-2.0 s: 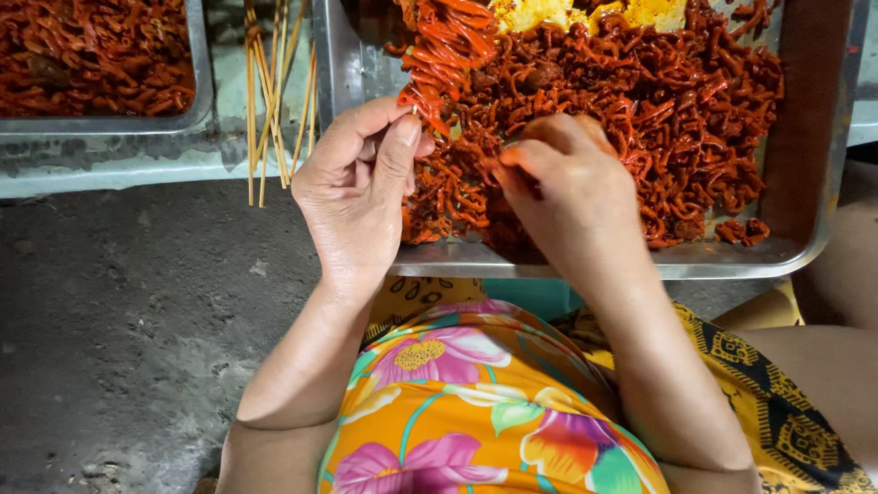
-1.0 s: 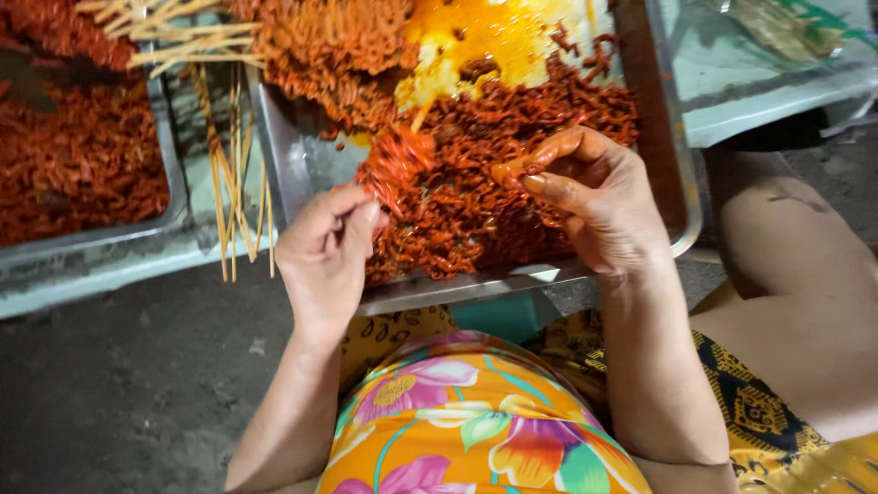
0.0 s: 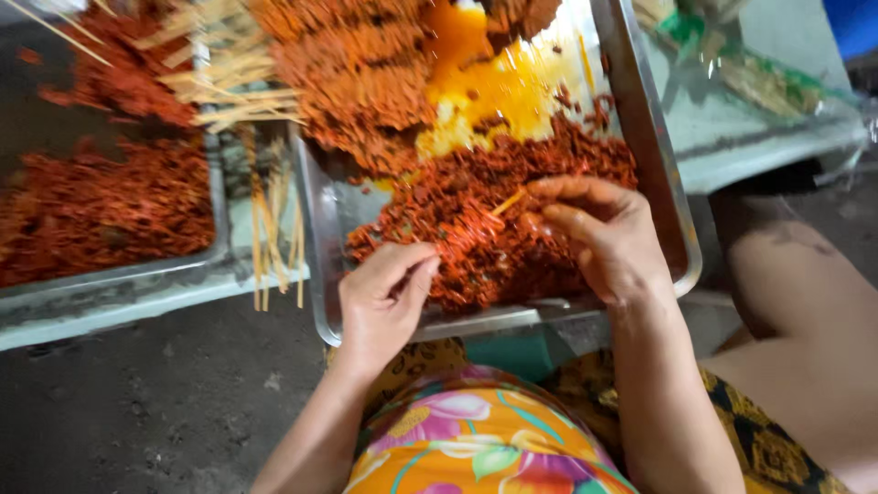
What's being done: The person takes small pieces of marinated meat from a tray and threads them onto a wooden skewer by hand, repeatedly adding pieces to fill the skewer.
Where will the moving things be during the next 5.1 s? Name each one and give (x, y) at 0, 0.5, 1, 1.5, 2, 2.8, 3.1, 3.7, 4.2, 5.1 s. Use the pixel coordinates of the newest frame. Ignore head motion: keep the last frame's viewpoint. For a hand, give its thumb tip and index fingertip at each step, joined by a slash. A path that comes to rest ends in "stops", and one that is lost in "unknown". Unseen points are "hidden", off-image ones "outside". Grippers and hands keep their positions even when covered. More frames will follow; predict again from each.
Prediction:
small piece of red marinated meat: (532, 203) (534, 190) (537, 185) (520, 198) (513, 197) (508, 198) (511, 199) (517, 194) (519, 197) hidden
right hand: (553, 208)/(547, 186) (545, 195)/(539, 184) (551, 199)/(549, 184) (551, 196)/(541, 179) (540, 206)/(541, 187) (530, 200)/(533, 190) (531, 210)/(531, 196) (550, 204)/(552, 171) (545, 191)/(559, 162) (531, 202)/(555, 154)

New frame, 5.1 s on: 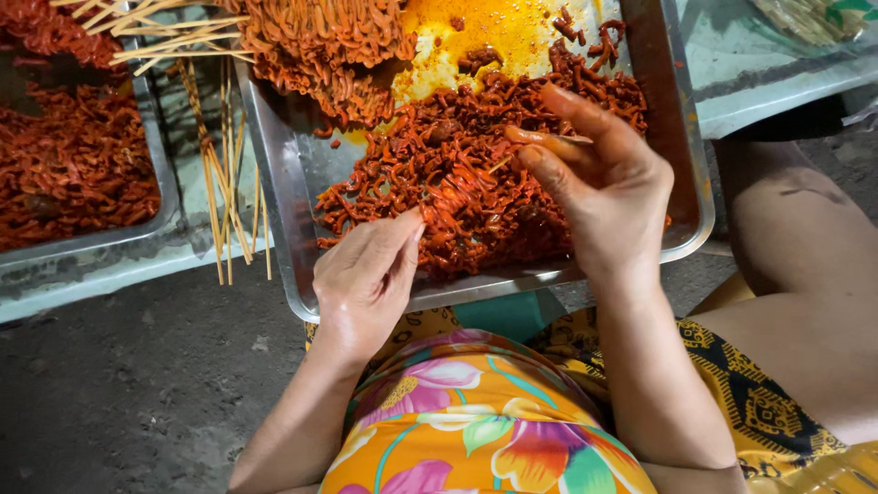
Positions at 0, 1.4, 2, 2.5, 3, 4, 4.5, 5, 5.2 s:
wooden skewer with red meat: (458, 191) (326, 123) (327, 122) (335, 124) (345, 126) (377, 147) stops
left hand: (418, 229)/(415, 213) (311, 193)/(303, 174) (313, 192)/(306, 171) (318, 189)/(312, 173) (326, 189)/(322, 173) (346, 200)/(341, 185) stops
right hand: (534, 157)/(563, 100) (436, 238)/(416, 212) (397, 247)/(383, 231) (564, 146)/(559, 116) (473, 214)/(470, 197) (494, 234)/(479, 206) (497, 204)/(475, 179) (549, 163)/(556, 152) (557, 160)/(551, 133)

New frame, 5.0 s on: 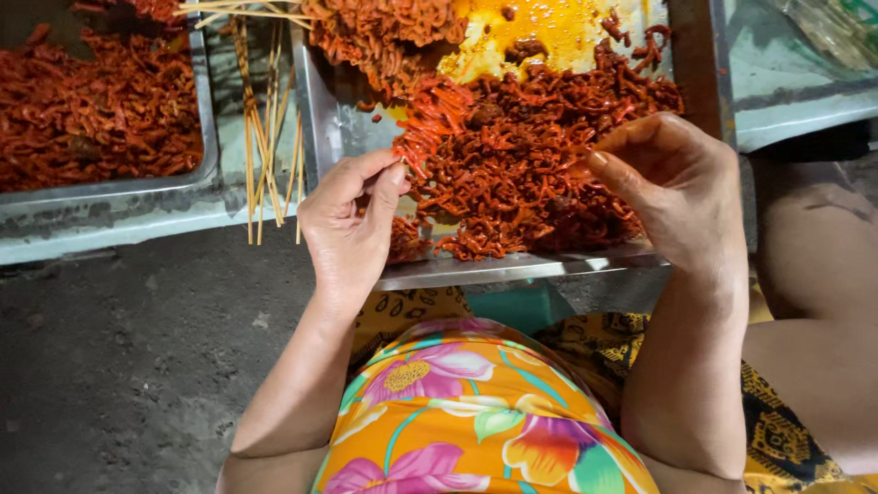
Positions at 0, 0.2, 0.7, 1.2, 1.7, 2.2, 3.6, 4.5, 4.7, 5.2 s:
wooden skewer with red meat: (432, 119) (433, 122) (433, 123) (488, 164) (501, 173) (497, 170) (492, 167) (443, 135) stops
small piece of red marinated meat: (579, 167) (577, 160) (569, 154) (571, 134) (556, 143) (552, 135) hidden hidden hidden hidden
left hand: (400, 171)/(398, 154) (400, 172)/(398, 155) (399, 171)/(396, 154) (441, 202)/(440, 190) (453, 210)/(453, 195) (450, 208)/(449, 191) (446, 204)/(443, 191) (406, 189)/(403, 173) stops
right hand: (596, 159)/(602, 149) (605, 155)/(600, 130) (586, 163)/(578, 140) (598, 148)/(606, 124) (588, 153)/(593, 134) (585, 152)/(591, 132) (651, 143)/(662, 86) (528, 234)/(519, 209) (549, 203)/(553, 185) (515, 204)/(501, 180)

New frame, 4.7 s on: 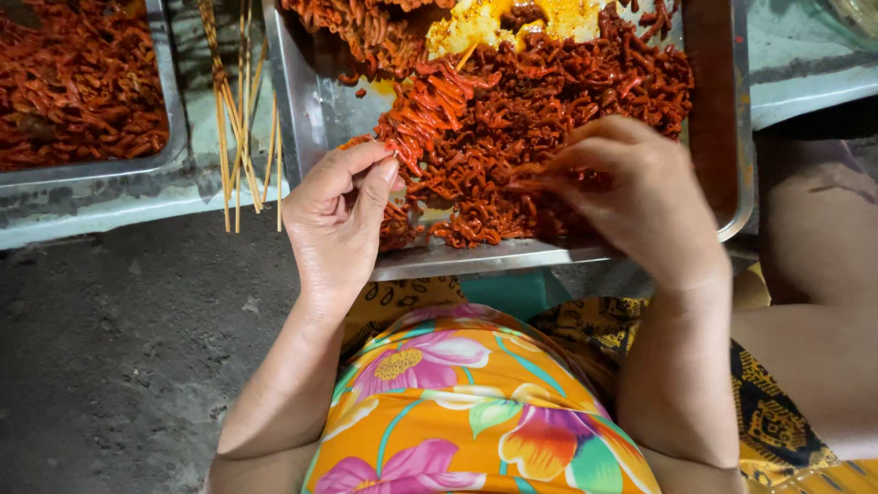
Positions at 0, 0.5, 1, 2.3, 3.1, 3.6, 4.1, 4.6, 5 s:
wooden skewer with red meat: (428, 110) (430, 112) (423, 109) (422, 107) (423, 97) (424, 92) (458, 114) (508, 164) (509, 160)
small piece of red marinated meat: hidden hidden hidden hidden hidden (541, 150) (577, 118) (569, 122) (564, 121)
left hand: (390, 167)/(387, 149) (390, 169)/(387, 151) (387, 169)/(381, 151) (384, 168)/(379, 148) (384, 158)/(379, 136) (383, 148)/(379, 130) (412, 172)/(414, 157) (460, 197)/(457, 182) (459, 195)/(456, 180)
right hand: (550, 182)/(554, 162) (514, 183)/(499, 157) (482, 241)/(472, 220) (475, 200)/(447, 176) (485, 197)/(491, 176) (545, 166)/(554, 145) (599, 128)/(600, 113) (607, 123)/(595, 103) (599, 133)/(595, 109)

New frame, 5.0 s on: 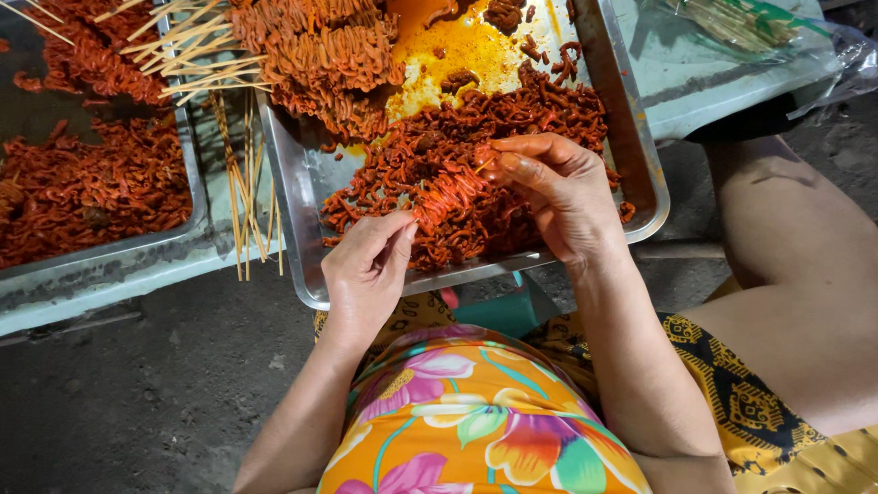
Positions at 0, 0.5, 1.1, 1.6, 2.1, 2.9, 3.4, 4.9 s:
wooden skewer with red meat: (447, 195) (447, 195) (443, 181) (333, 163) (336, 162) (337, 161) (342, 162) (420, 205)
left hand: (413, 227)/(408, 216) (408, 227)/(404, 217) (407, 222)/(404, 213) (319, 218)/(313, 206) (321, 219)/(316, 206) (322, 220)/(318, 203) (326, 220)/(321, 203) (382, 235)/(378, 226)
right hand: (515, 164)/(510, 147) (512, 166)/(510, 153) (572, 125)/(561, 110) (406, 206)/(406, 162) (428, 282)/(407, 254) (428, 203)/(423, 192) (434, 186)/(431, 180) (487, 172)/(483, 158)

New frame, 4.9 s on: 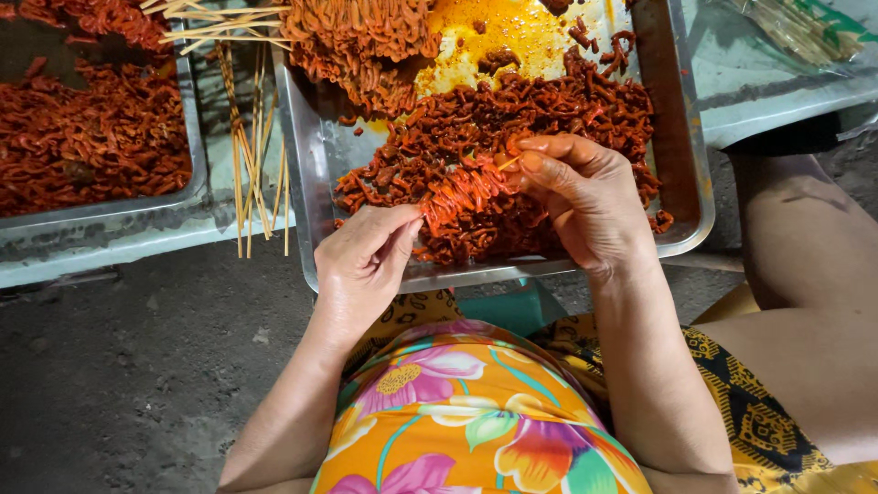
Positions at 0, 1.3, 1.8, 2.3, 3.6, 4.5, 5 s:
wooden skewer with red meat: (464, 192) (466, 186) (418, 163) (390, 152) (401, 160) stops
left hand: (416, 221)/(415, 211) (421, 225)/(417, 213) (378, 209)/(373, 199) (359, 206)/(351, 190) (369, 211)/(361, 196) stops
right hand: (538, 162)/(534, 146) (561, 153)/(553, 130) (500, 206)/(508, 164) (479, 236)/(437, 206) (535, 165)/(543, 151) (574, 196)/(572, 177) (575, 181)/(580, 168)

